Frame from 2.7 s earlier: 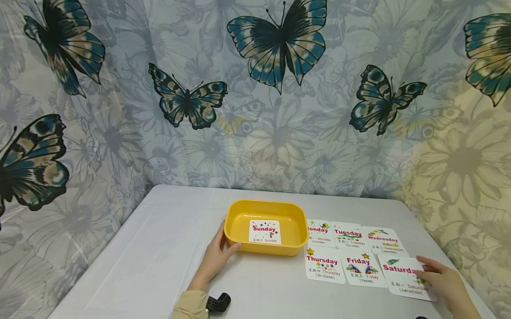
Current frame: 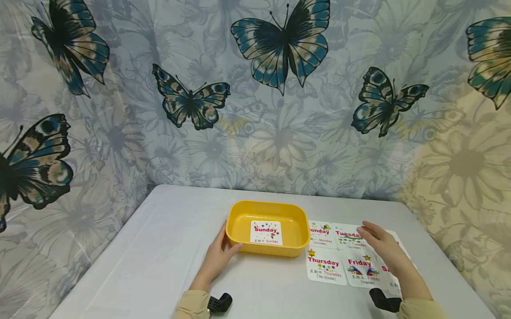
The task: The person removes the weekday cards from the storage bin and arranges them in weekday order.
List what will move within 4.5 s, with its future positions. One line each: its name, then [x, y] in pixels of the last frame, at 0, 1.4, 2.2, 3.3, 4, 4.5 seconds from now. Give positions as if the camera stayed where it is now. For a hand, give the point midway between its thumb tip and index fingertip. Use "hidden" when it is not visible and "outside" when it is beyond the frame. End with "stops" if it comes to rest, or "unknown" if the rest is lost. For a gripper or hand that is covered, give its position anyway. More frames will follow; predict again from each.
right hand: [369, 227] [289, 219] [279, 224] [280, 229] [280, 229] [282, 223]

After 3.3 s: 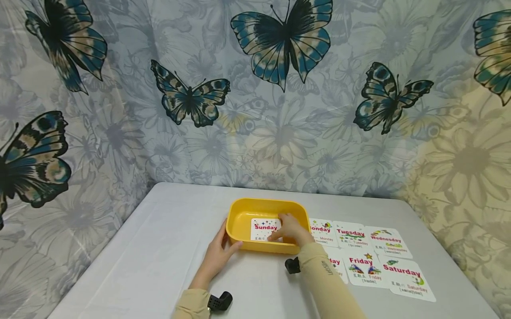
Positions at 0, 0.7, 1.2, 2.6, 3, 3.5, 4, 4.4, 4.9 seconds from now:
white Sunday card: [267, 230] [267, 229] [269, 226] [278, 231] [289, 257] [311, 290] [329, 305] [333, 304] [334, 305]
right hand: [281, 227] [281, 227] [283, 221] [300, 223] [309, 247] [329, 275] [347, 295] [351, 297] [350, 298]

